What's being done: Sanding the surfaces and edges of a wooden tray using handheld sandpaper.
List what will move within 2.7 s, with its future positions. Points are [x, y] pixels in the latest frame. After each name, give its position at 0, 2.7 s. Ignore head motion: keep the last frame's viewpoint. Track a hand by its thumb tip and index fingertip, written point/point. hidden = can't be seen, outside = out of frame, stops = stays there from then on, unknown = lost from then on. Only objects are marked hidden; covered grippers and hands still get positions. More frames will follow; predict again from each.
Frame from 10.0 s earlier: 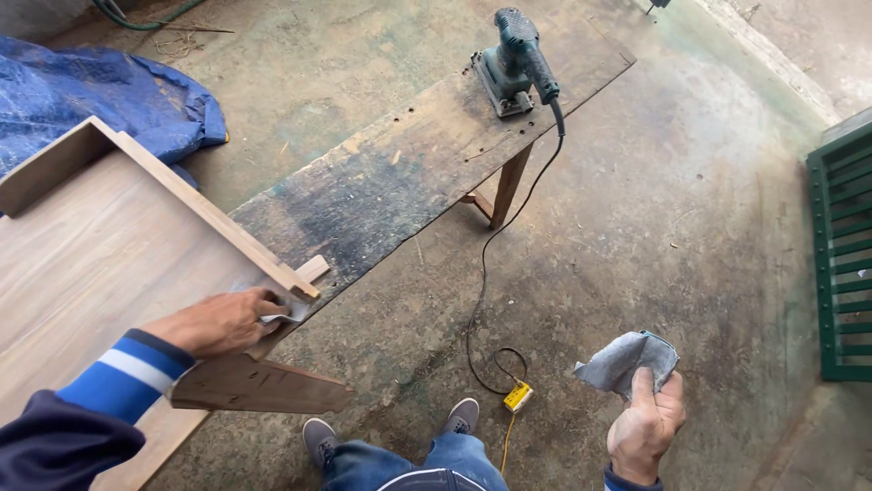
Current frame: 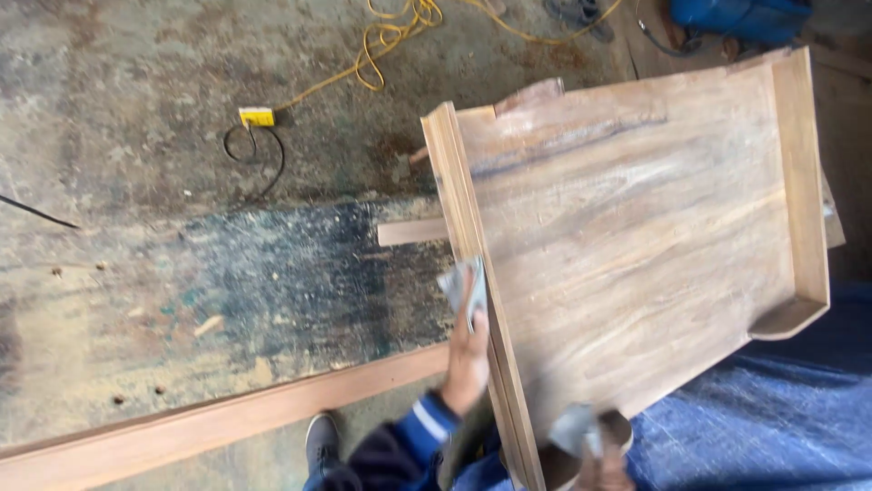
light gray sandpaper sheet: [463, 289] [486, 420]
left hand: [480, 319]/[471, 279] [515, 444]/[491, 399]

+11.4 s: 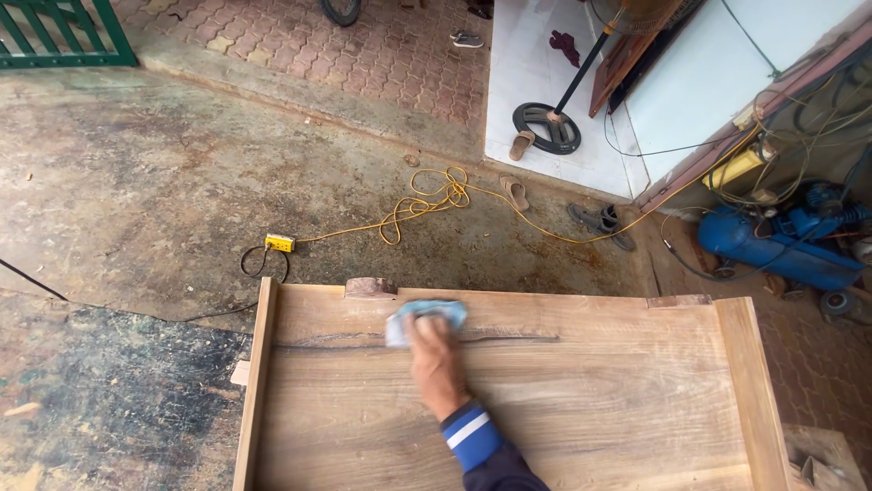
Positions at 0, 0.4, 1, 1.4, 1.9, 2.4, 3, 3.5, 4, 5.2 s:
light gray sandpaper sheet: hidden outside outside outside outside outside outside outside hidden [369, 470]
folded blue-gray sandpaper: [425, 321] [572, 315] [631, 422] [343, 430] [395, 346] [567, 343] [635, 376] [422, 298] [418, 324] outside
right hand: [449, 327]/[437, 306] [564, 327]/[561, 316] [616, 418]/[621, 412] [352, 451]/[342, 433] [392, 368]/[392, 344] [562, 362]/[562, 349] [623, 374]/[628, 362] [431, 314]/[413, 303] [422, 351]/[407, 329] [389, 448]/[385, 433]

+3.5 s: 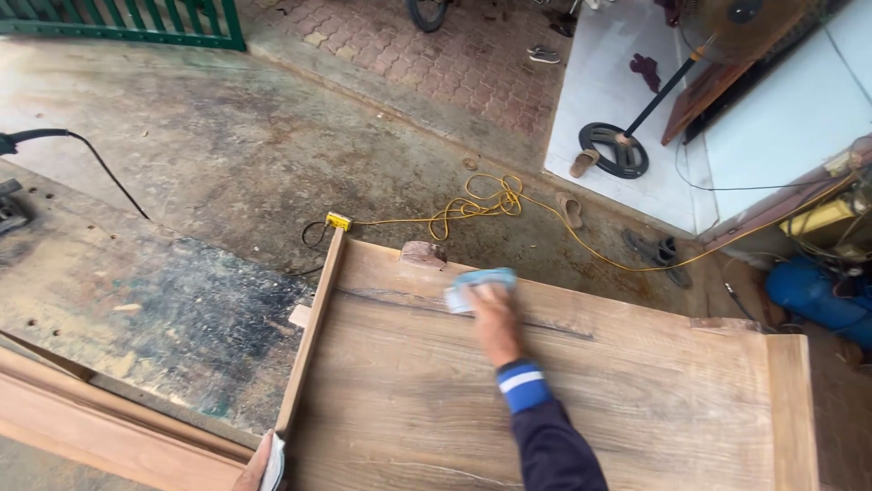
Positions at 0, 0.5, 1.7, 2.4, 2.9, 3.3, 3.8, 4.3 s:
light gray sandpaper sheet: [274, 464] hidden [413, 432] [390, 277] [374, 302] [348, 334] [361, 305] [363, 271]
folded blue-gray sandpaper: [480, 288] [473, 311] [342, 465] [304, 469] [314, 472] [302, 469] stops
right hand: [487, 305]/[471, 291] [473, 337]/[462, 313] [434, 416]/[431, 402] [368, 304]/[368, 299] [368, 296]/[366, 289] [349, 325]/[354, 301] [361, 305]/[364, 281] [357, 278]/[359, 258]

